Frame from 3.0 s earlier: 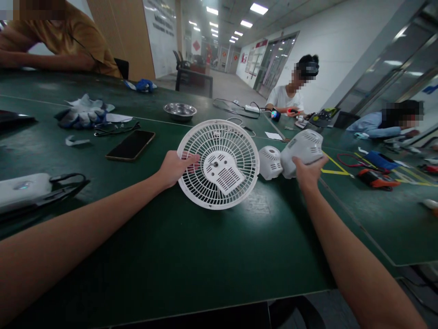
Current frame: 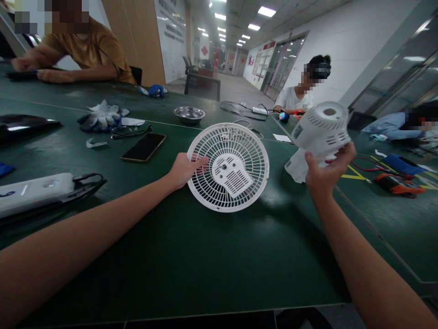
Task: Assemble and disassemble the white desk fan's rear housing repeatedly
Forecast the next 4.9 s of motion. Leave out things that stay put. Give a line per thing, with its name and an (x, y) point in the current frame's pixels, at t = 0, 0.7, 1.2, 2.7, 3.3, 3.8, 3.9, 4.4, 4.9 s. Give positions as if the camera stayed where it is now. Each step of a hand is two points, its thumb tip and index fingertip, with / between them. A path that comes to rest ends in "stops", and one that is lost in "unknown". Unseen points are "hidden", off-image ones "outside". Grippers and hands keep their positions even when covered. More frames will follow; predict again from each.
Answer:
round white fan grille with motor: (228, 168) (227, 167) (228, 167) (232, 176) (220, 185) stops
small white vented motor cover: (326, 128) (266, 169) (266, 169) hidden (259, 161) (265, 159) (265, 160) (238, 164) (239, 165)
long white plastic fan housing: (307, 157) (315, 153) (311, 155) stops
left hand: (210, 158)/(207, 160) (209, 159)/(206, 160) (208, 159)/(207, 159) (190, 139)/(209, 156) (207, 160)/(213, 162) stops
right hand: (303, 155)/(337, 139) (287, 156)/(302, 147) (314, 158)/(342, 147) (256, 176)/(271, 151) (259, 171)/(267, 152) (265, 162)/(274, 156) (275, 157)/(269, 157) (240, 183)/(256, 151) (241, 184)/(253, 150)

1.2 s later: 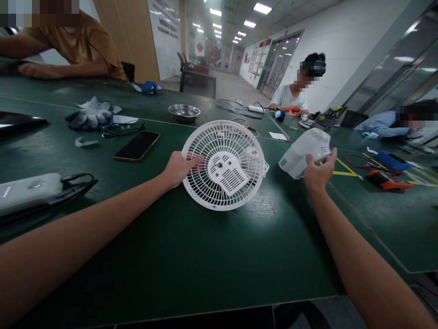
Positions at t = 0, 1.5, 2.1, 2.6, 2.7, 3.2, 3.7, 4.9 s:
round white fan grille with motor: (223, 165) (227, 174) (216, 184) (216, 185) (216, 185) (214, 187) stops
small white vented motor cover: (262, 167) hidden (254, 159) (260, 157) (261, 157) (233, 162) stops
left hand: (203, 158)/(202, 157) (184, 138)/(204, 154) (203, 159)/(209, 161) (203, 160)/(207, 161) (203, 159)/(208, 161) (204, 159)/(208, 160) (204, 159)/(208, 160) (213, 165)/(216, 145)
right hand: (308, 155)/(335, 145) (252, 174)/(266, 149) (255, 169)/(262, 150) (261, 160)/(269, 154) (271, 154)/(264, 155) (235, 181)/(251, 149) stops

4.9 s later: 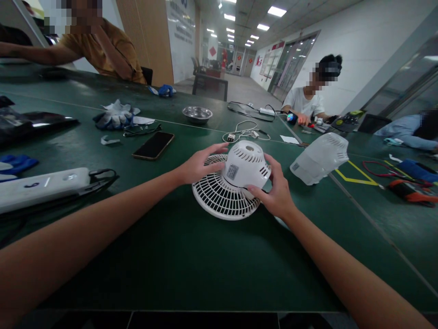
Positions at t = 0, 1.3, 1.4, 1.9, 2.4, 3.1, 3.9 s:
round white fan grille with motor: (225, 188) (222, 197) (222, 197) (232, 196) (231, 196) (231, 196) (229, 190)
small white vented motor cover: (246, 165) (243, 170) (243, 169) (243, 174) (242, 175) (241, 175) (249, 170)
left hand: (225, 166)/(229, 147) (232, 190)/(236, 161) (231, 191)/(238, 158) (229, 200)/(243, 142) (232, 197)/(243, 153) (231, 199)/(244, 153) (231, 183)/(238, 148)
right hand: (247, 186)/(262, 152) (243, 191)/(253, 154) (243, 191)/(254, 153) (245, 199)/(256, 155) (249, 200)/(252, 158) (248, 199)/(251, 159) (259, 190)/(261, 152)

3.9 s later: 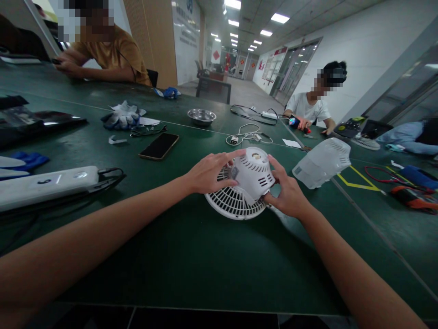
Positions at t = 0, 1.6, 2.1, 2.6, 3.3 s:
round white fan grille with motor: (234, 193) (245, 172) (236, 166) stops
small white vented motor cover: (253, 174) (284, 163) (286, 172) stops
left hand: (236, 185)/(243, 152) (224, 162)/(220, 164) (218, 160)/(214, 161) stops
right hand: (262, 193)/(266, 156) (275, 173)/(289, 154) (308, 166)/(330, 151) (303, 171)/(326, 165) unknown

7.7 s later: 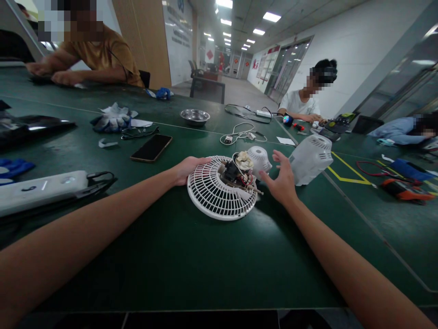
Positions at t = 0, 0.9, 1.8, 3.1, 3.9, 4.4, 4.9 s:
round white fan grille with motor: (222, 186) (221, 188) (218, 198) (227, 194) (228, 197) (227, 188) (245, 162)
small white vented motor cover: (258, 160) (242, 165) (239, 171) (240, 178) (240, 182) (246, 169) (253, 166)
left hand: (212, 160)/(215, 163) (213, 160)/(214, 162) (229, 194)/(236, 166) (234, 203)/(243, 154) (231, 206)/(241, 158) (212, 156)/(215, 159) (209, 152)/(214, 151)
right hand: (260, 172)/(271, 151) (247, 183)/(262, 151) (243, 195)/(251, 156) (246, 202)/(249, 160) (248, 202)/(248, 160) (261, 184)/(267, 152) (265, 171)/(252, 163)

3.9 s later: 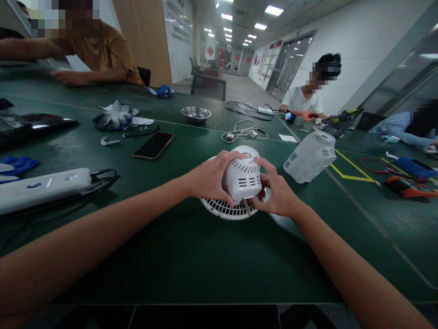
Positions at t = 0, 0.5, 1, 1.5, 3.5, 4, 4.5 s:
round white fan grille with motor: (231, 194) (229, 185) (248, 159) (241, 167) (226, 157) stops
small white vented motor cover: (243, 179) (249, 166) (256, 163) (256, 164) hidden hidden hidden
long white plastic fan housing: (310, 156) (310, 156) (310, 156) (310, 156) hidden (318, 150) (317, 152)
left hand: (234, 203)/(244, 155) (215, 153)/(217, 157) (212, 149)/(217, 148) (220, 158)/(217, 159) (208, 153)/(206, 153) stops
right hand: (250, 199)/(251, 157) (263, 181)/(270, 148) (268, 168)/(255, 160) (265, 165)/(264, 157) unknown

